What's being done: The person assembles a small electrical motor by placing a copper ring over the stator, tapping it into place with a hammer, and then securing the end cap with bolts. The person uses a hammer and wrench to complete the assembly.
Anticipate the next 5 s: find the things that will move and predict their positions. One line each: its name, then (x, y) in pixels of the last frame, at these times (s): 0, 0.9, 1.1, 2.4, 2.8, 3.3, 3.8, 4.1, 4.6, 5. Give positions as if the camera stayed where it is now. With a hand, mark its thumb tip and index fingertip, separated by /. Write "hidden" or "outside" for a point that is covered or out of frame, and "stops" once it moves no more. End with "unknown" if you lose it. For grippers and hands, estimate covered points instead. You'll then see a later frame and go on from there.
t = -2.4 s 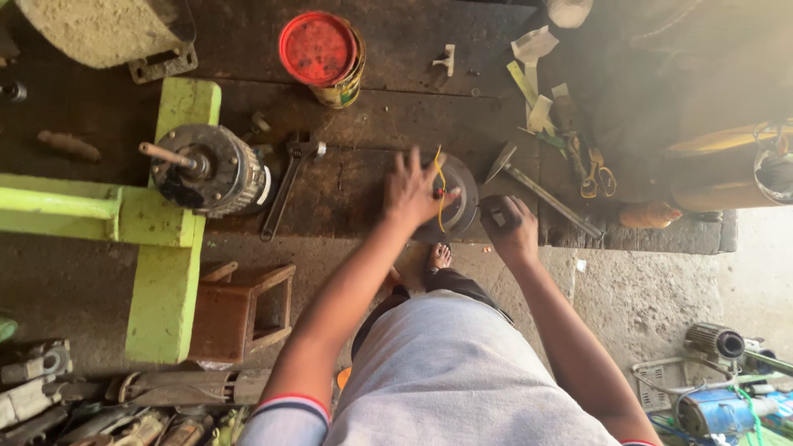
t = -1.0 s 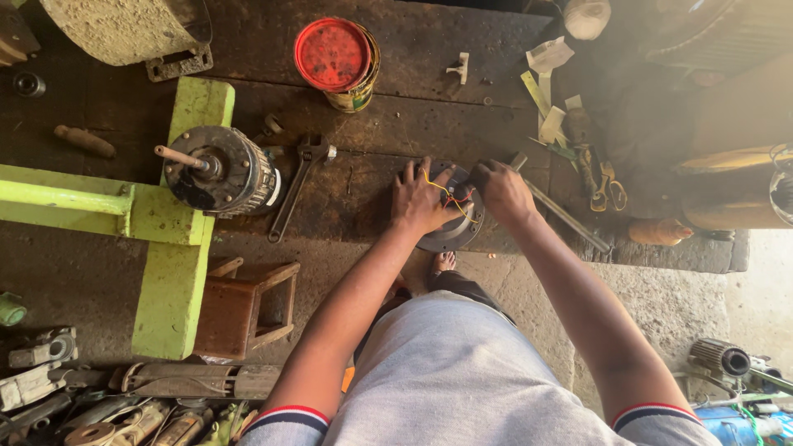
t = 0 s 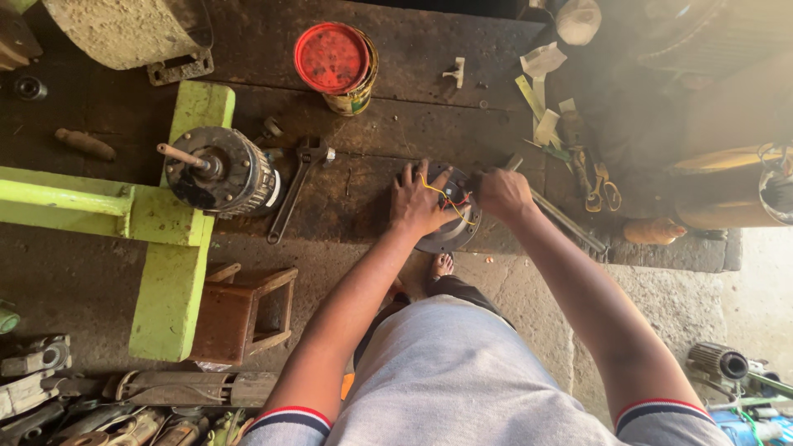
small dark metal bolt: hidden hidden hidden hidden hidden hidden hidden (510, 154) (554, 186) (543, 202)
left hand: (467, 212)/(448, 167) (467, 213)/(449, 167) (468, 212)/(449, 166) (467, 210)/(442, 165) (454, 225)/(420, 171) (415, 196)/(395, 172) (438, 175)/(431, 162) (507, 176)/(498, 166) (557, 194)/(554, 182) (542, 208)/(535, 200)
right hand: (470, 185)/(472, 180) (472, 183)/(469, 172) (473, 182)/(472, 179) (485, 158)/(485, 155) (490, 99)/(498, 87) (496, 87)/(482, 69) (499, 94)/(493, 82) (525, 137)/(515, 132) (553, 188)/(551, 178) (549, 214)/(555, 207)

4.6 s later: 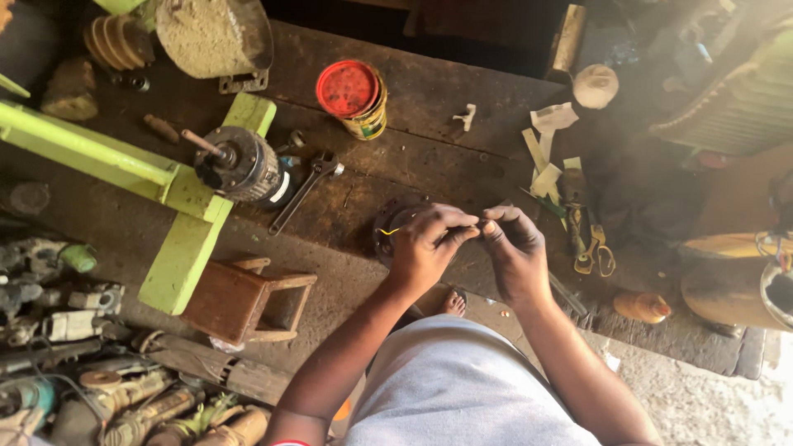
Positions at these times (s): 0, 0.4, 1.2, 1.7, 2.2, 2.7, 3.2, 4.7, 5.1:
small dark metal bolt: (481, 224) (466, 237) (461, 241) (464, 243) (460, 231) hidden hidden hidden hidden
left hand: (476, 231)/(470, 218) (463, 242)/(456, 233) (389, 200)/(389, 188) (427, 245)/(428, 195) (435, 244)/(433, 204) (438, 244)/(438, 203) stops
right hand: (487, 228)/(488, 219) (473, 250)/(478, 244) (459, 246)/(457, 230) (463, 246)/(467, 240) (458, 229)/(461, 220) (448, 226)/(451, 220) (449, 230)/(449, 225) (451, 222)/(455, 215) (453, 226)/(450, 221)

